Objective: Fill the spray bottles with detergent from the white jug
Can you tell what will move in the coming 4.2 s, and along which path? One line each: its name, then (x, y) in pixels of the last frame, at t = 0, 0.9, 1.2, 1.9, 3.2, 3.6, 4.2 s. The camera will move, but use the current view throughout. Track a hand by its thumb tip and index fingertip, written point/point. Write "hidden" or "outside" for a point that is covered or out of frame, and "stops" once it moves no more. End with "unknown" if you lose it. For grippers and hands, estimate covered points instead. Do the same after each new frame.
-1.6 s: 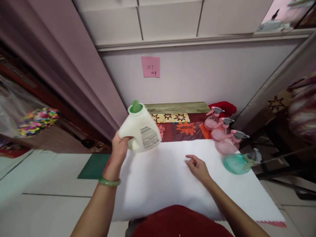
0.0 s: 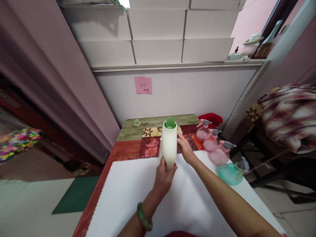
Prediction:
green spray bottle: (230, 174) (230, 174) (232, 169) (227, 186) (196, 186) (180, 196) (169, 177)
grey and green spray head: (242, 165) (242, 165) (242, 161) (255, 157) (193, 138) (160, 152) (152, 148)
left hand: (175, 164)/(171, 160) (175, 168)/(163, 158) (178, 175)/(180, 169) (159, 149)/(153, 141) (175, 171)/(180, 173) (163, 167)/(172, 158) (164, 163)/(164, 149)

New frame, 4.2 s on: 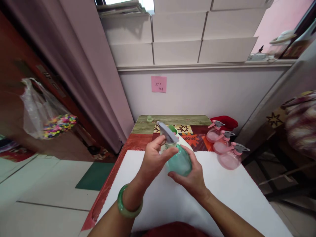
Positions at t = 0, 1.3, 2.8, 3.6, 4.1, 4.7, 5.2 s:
green spray bottle: (180, 161) (182, 172) (194, 137) (191, 135) (190, 133) (191, 131) (192, 130)
grey and green spray head: (167, 134) (173, 137) (137, 158) stops
left hand: (177, 146)/(177, 137) (176, 147)/(185, 144) (140, 159)/(144, 157) stops
right hand: (169, 173)/(181, 147) (189, 187)/(174, 156) (190, 147)/(195, 128) (191, 144)/(192, 125) (190, 142)/(190, 124) (190, 141)/(192, 121) (192, 139)/(191, 120)

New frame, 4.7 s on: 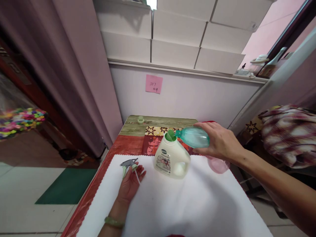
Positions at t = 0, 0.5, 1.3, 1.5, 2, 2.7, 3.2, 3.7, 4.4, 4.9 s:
green spray bottle: (194, 138) (195, 137) (195, 136) (195, 136) (194, 135) (193, 134) (192, 134) (189, 132) (182, 126) (178, 122)
right hand: (192, 147)/(194, 126) (194, 145)/(194, 126) (194, 145)/(194, 126) (194, 145)/(193, 126) (194, 144)/(193, 125) (198, 142)/(191, 124) (198, 140)/(190, 124) (196, 136)/(186, 122) (190, 124)/(176, 123) (188, 126)/(170, 132)

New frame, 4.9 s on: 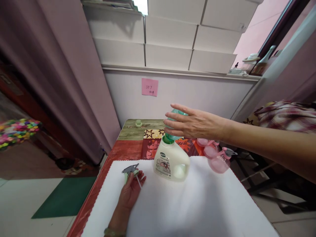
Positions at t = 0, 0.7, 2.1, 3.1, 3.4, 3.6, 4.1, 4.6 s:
green spray bottle: (175, 125) (174, 125) (194, 132) (185, 200) (188, 208) (183, 212) (172, 211) (181, 221)
grey and green spray head: (130, 170) (131, 170) (130, 170) (119, 152) (113, 160) (125, 165) (139, 180) (143, 189)
left hand: (134, 173)/(137, 171) (134, 173)/(137, 171) (134, 172)/(137, 170) (127, 153)/(130, 153) (125, 160)/(127, 158) (137, 168)/(139, 165) (153, 184)/(154, 178) (158, 196)/(156, 187)
right hand: (184, 128)/(167, 136) (187, 128)/(167, 138) (196, 142)/(193, 122) (187, 214)/(185, 182) (190, 226)/(187, 188) (185, 229)/(183, 192) (179, 236)/(175, 191) (174, 232)/(194, 220)

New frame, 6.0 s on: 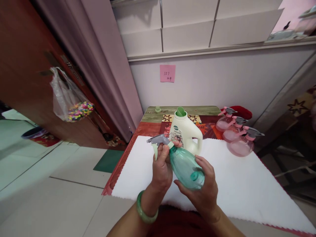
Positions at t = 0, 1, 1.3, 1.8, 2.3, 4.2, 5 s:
green spray bottle: (186, 168) (176, 162) (178, 167) (175, 170) (173, 168) (152, 117) (152, 117)
grey and green spray head: (159, 140) (152, 135) (155, 136) (154, 137) (154, 139) hidden (164, 118)
left hand: (169, 145)/(173, 143) (160, 140)/(162, 139) (163, 143)/(168, 141) (160, 143)/(165, 143) (172, 177)/(171, 158) (157, 114)/(151, 106) (184, 146)/(171, 128)
right hand: (179, 177)/(197, 160) (176, 178)/(184, 157) (193, 159)/(167, 176) (186, 172)/(171, 167) (187, 163)/(169, 174) (230, 144)/(253, 143) (224, 147)/(240, 142)

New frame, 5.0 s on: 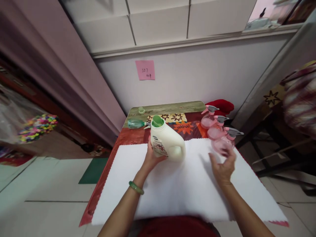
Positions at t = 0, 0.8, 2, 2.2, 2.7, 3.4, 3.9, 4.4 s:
white detergent jug: (167, 141) (162, 129) (158, 125) stops
pink spray bottle: (223, 144) (223, 144) (209, 141) (187, 167) (173, 166) (163, 156) (168, 156) (169, 152)
right hand: (207, 152)/(222, 145) (173, 139)/(174, 136) (211, 146)/(208, 130) (207, 170)/(174, 154) (187, 155)/(160, 166) (157, 174)/(172, 145) (160, 169)/(178, 144) (162, 163)/(181, 143)

